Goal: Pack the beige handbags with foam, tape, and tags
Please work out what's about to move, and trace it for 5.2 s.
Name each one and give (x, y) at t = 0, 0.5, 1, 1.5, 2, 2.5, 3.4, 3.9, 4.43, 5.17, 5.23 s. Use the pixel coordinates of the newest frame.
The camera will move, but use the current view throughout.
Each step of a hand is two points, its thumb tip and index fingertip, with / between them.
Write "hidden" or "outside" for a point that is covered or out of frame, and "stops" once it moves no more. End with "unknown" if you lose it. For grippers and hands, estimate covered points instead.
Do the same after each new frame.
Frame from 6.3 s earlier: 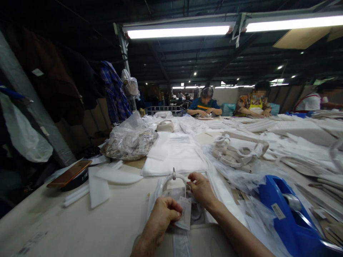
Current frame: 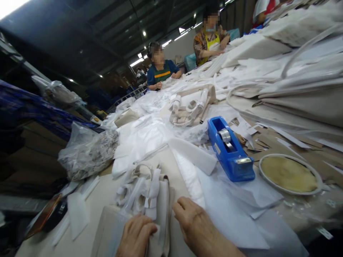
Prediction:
beige handbag with wrapped handles: (134, 225) (118, 242) (116, 241) (117, 243) (113, 238) (114, 233) (114, 229) (113, 223) (118, 219) (117, 222) (118, 224)
right hand: (185, 216)/(174, 218) (156, 222)/(156, 224) (150, 222)/(152, 224) (150, 214)/(152, 219) outside/(121, 256) (127, 255)/(131, 249) (128, 237)/(133, 238) (133, 221)/(135, 222) (138, 212)/(135, 216) (133, 236)/(134, 224) (133, 236)/(133, 227)

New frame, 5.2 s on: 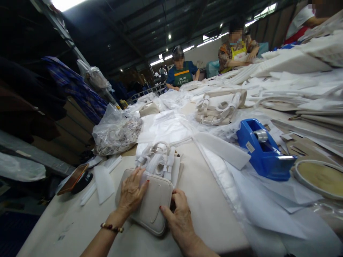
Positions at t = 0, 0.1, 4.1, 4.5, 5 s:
beige handbag with wrapped handles: (150, 193) (151, 194) hidden (169, 159) (173, 167)
white foam strip with curved end: (223, 149) (223, 149) (217, 127) (238, 141) (208, 166)
left hand: (144, 180)/(142, 169) (139, 178)/(134, 168) unknown
right hand: (165, 207)/(166, 197) (166, 206)/(166, 199) (254, 137)/(244, 133) (245, 149)/(237, 146) (214, 151)/(220, 162)

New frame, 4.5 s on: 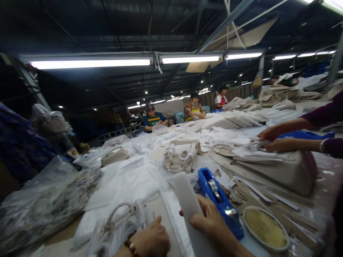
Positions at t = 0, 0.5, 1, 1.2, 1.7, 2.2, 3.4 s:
beige handbag with wrapped handles: (126, 236) outside outside outside outside outside outside
white foam strip with curved end: (189, 207) (168, 243) (146, 248) (143, 246) outside (132, 252) (138, 256)
left hand: (160, 255)/(160, 254) outside outside outside unknown
right hand: (193, 220)/(188, 215) (172, 220)/(180, 233) outside/(153, 245) outside/(144, 253) outside (141, 252)/(137, 253) outside

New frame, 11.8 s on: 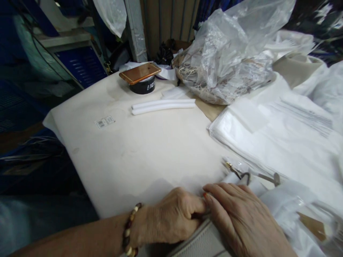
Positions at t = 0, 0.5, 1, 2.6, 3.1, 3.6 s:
beige handbag with wrapped handles: (247, 232) (269, 254) outside outside hidden hidden
right hand: (207, 196)/(206, 205) (200, 188)/(202, 193) outside unknown

